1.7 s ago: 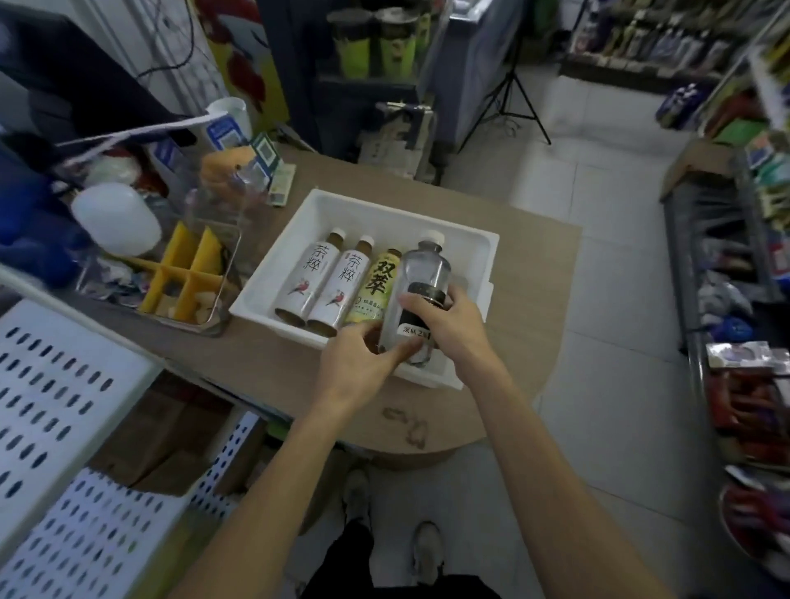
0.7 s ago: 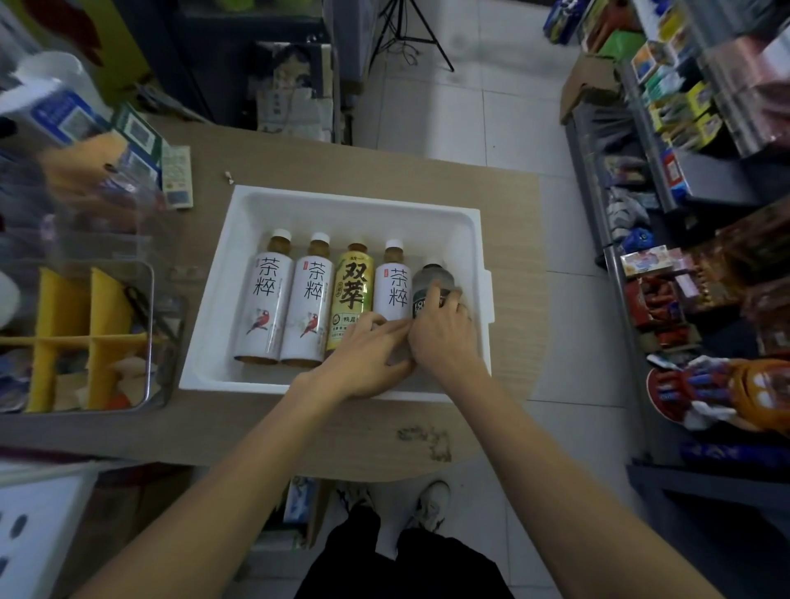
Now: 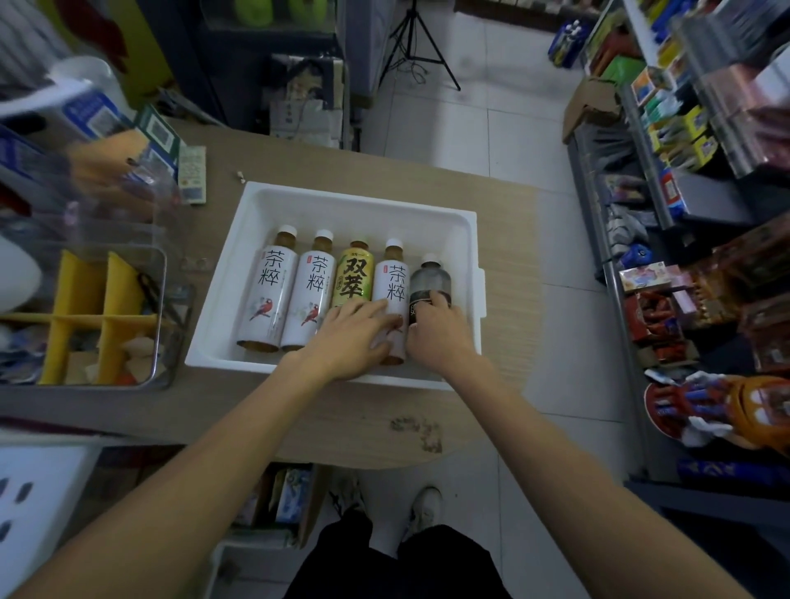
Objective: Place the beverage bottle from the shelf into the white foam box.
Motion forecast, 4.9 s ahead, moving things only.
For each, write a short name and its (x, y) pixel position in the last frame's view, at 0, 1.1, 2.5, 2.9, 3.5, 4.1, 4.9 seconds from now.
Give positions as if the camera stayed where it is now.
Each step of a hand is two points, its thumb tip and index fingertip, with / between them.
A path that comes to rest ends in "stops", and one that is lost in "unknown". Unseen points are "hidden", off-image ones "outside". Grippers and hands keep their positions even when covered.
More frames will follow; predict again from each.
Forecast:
left hand: (391, 339)/(400, 311) outside unknown
right hand: (412, 321)/(416, 313) outside unknown

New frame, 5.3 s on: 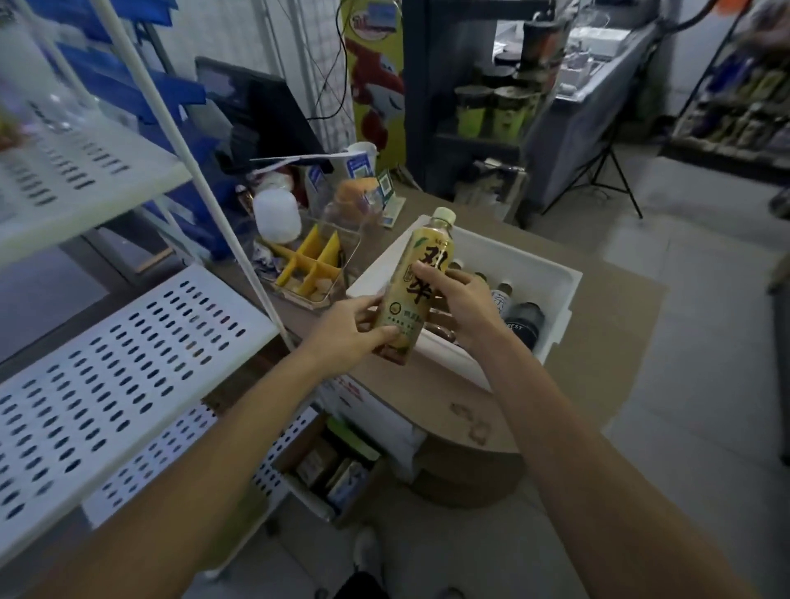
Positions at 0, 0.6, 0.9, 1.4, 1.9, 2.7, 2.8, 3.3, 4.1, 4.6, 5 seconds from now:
yellow-label tea bottle: (415, 288) (425, 266) (419, 270) (428, 275) (423, 275) (416, 282) stops
left hand: (398, 327)/(385, 289) (406, 272)/(409, 265) (401, 279)/(406, 257) (404, 274)/(413, 258) (397, 281)/(406, 265) (304, 271)/(309, 259) (268, 276)/(270, 263) outside outside outside outside
right hand: (412, 269)/(416, 276) (417, 255)/(427, 261) (404, 249)/(421, 260) (416, 257)/(427, 270) (422, 269)/(426, 274) (351, 267)/(356, 265) (315, 263)/(324, 261) outside/(32, 261) outside outside outside

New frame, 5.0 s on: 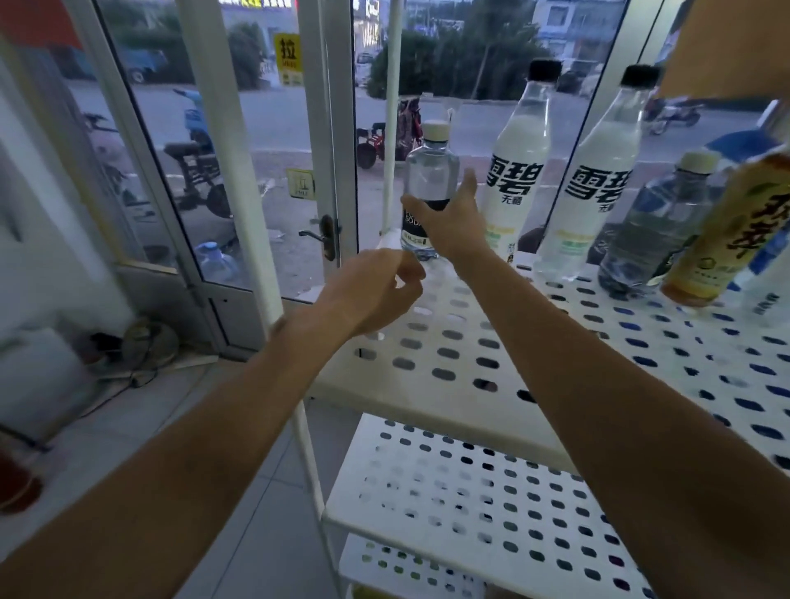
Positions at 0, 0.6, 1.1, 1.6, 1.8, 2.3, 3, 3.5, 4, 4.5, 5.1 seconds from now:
clear Forest Soda bottle with black label: (428, 195) (421, 201) (504, 264) outside outside hidden outside outside outside outside outside
left hand: (416, 274)/(424, 271) (408, 257)/(402, 223) (489, 334)/(460, 294) outside outside unknown
right hand: (407, 197)/(456, 170) (401, 203)/(438, 184) (495, 271)/(550, 252) outside outside unknown

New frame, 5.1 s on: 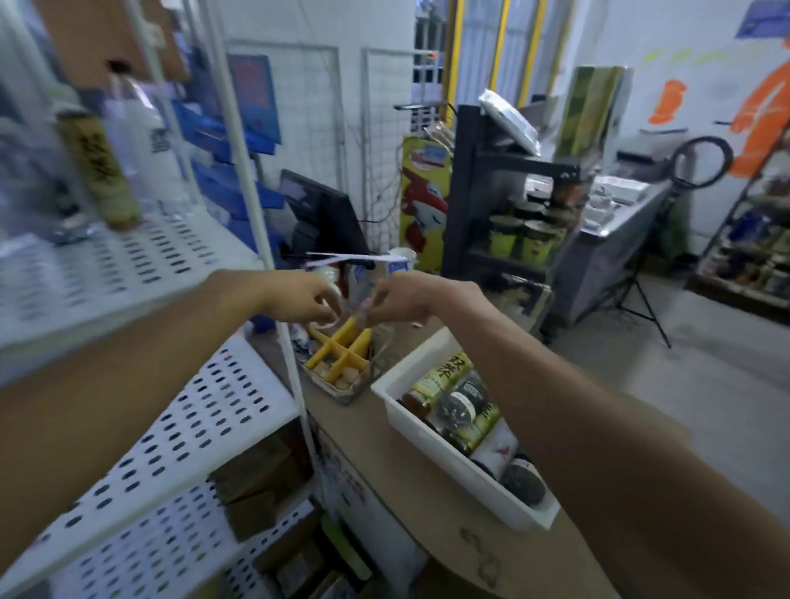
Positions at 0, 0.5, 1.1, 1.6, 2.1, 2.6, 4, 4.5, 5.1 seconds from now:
white Sprite bottle with black cap: outside outside outside outside outside outside (370, 357) (465, 394) (505, 405)
left hand: (333, 311)/(338, 315) (73, 252)/(94, 259) outside outside outside outside (376, 414)/(364, 388) (457, 429)/(447, 415) (494, 415)/(494, 409)
right hand: (354, 319)/(369, 310) (104, 261)/(140, 259) outside outside outside outside (364, 373)/(383, 348) (456, 400)/(471, 392) (500, 402)/(505, 419)

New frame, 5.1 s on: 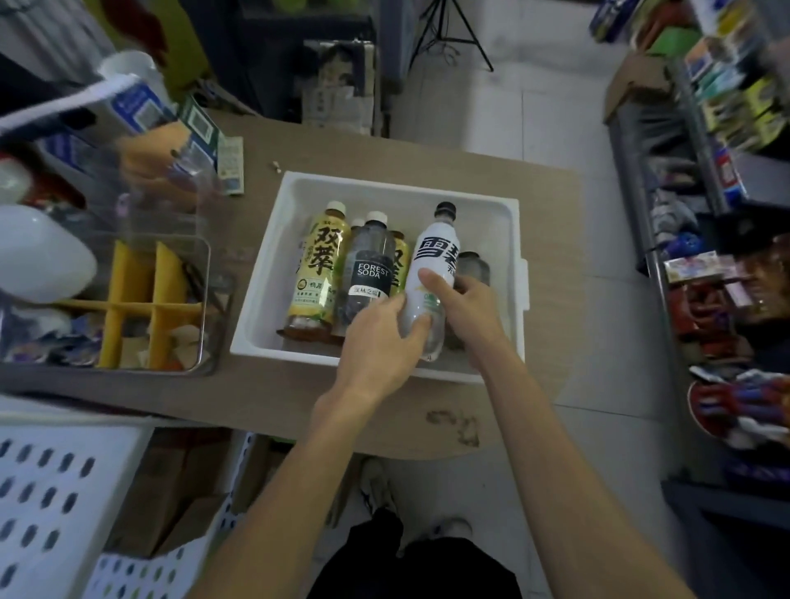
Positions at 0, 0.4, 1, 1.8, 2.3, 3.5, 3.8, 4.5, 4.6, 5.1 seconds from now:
white Sprite bottle with black cap: (431, 279) (413, 274) (419, 288) hidden hidden hidden hidden hidden hidden (414, 282)
left hand: (429, 309)/(419, 292) (405, 333)/(407, 291) (395, 354)/(396, 314) unknown
right hand: (419, 274)/(428, 284) (400, 271)/(422, 290) (421, 318)/(418, 319) outside unknown

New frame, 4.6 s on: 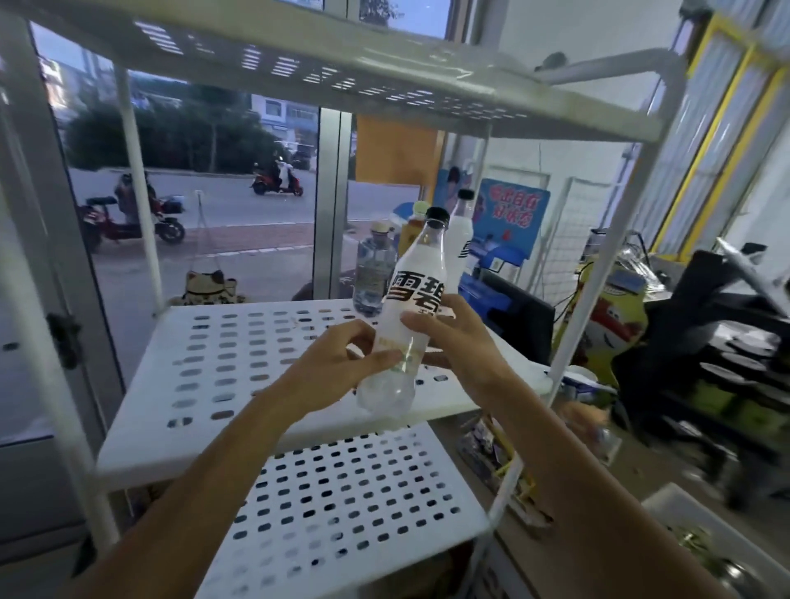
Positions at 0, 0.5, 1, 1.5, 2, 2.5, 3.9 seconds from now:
white Sprite bottle with black cap: (409, 311) (611, 392) outside outside outside outside hidden
left hand: (399, 348)/(390, 344) (621, 438)/(587, 424) outside outside outside outside (601, 492)/(586, 482)
right hand: (405, 318)/(417, 303) (614, 419)/(623, 387) outside outside outside outside (613, 491)/(603, 467)

